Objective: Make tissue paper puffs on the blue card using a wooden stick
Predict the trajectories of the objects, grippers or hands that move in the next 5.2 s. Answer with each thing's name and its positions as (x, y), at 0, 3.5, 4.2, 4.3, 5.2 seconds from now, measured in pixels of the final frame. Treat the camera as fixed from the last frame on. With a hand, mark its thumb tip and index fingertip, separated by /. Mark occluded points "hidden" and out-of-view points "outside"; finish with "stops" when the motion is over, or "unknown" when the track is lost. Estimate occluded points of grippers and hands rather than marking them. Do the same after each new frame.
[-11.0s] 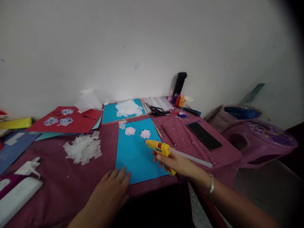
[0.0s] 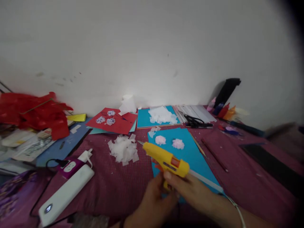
yellow hot glue gun: (167, 161) hidden (91, 139) stops
flat wooden stick: (200, 148) (197, 141) (190, 149) stops
right hand: (162, 172)/(152, 163) (201, 146)/(200, 144) (187, 148)/(188, 156) (188, 148)/(188, 155) (188, 151)/(188, 153)

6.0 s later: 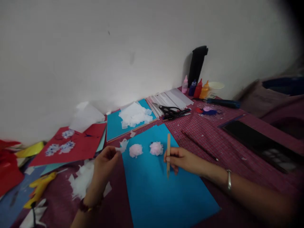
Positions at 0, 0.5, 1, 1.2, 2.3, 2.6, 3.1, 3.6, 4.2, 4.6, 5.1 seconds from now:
flat wooden stick: (168, 156) (160, 151) (154, 152) (153, 155) (152, 154) (152, 154) (155, 152) (152, 154) stops
small white tissue piece: (119, 150) (142, 163) (143, 166) (144, 168) (144, 170) (144, 172) stops
left hand: (120, 153)/(118, 154) (138, 166)/(141, 166) (139, 170)/(141, 171) (139, 171)/(141, 174) (140, 171)/(141, 175) (141, 172)/(141, 175) (140, 172)/(140, 177) (140, 171)/(141, 173) (139, 170)/(142, 172) (139, 170)/(143, 173) (139, 171)/(144, 174)
right hand: (165, 161)/(165, 162) (154, 156)/(155, 157) (149, 156)/(146, 158) (150, 158)/(146, 159) (148, 158)/(146, 161) (149, 158)/(147, 161) (152, 155)/(149, 157) (148, 158)/(146, 162) (149, 157)/(147, 159) stops

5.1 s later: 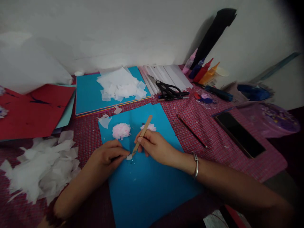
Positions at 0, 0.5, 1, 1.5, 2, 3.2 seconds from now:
flat wooden stick: (142, 136) (143, 136) (149, 143) (147, 143) (150, 138) (154, 140)
small white tissue piece: (118, 110) (118, 110) (118, 110) (117, 110) (111, 109) (135, 140)
left hand: (125, 155)/(130, 158) (121, 154)/(127, 155) (107, 125)/(108, 128) (120, 109)/(113, 110) (113, 114)/(107, 119) (129, 141)/(128, 144)
right hand: (138, 138)/(137, 142) (138, 140)/(136, 143) (144, 144)/(142, 147) (143, 149)/(140, 154) (146, 144)/(144, 146) (148, 147)/(146, 149)

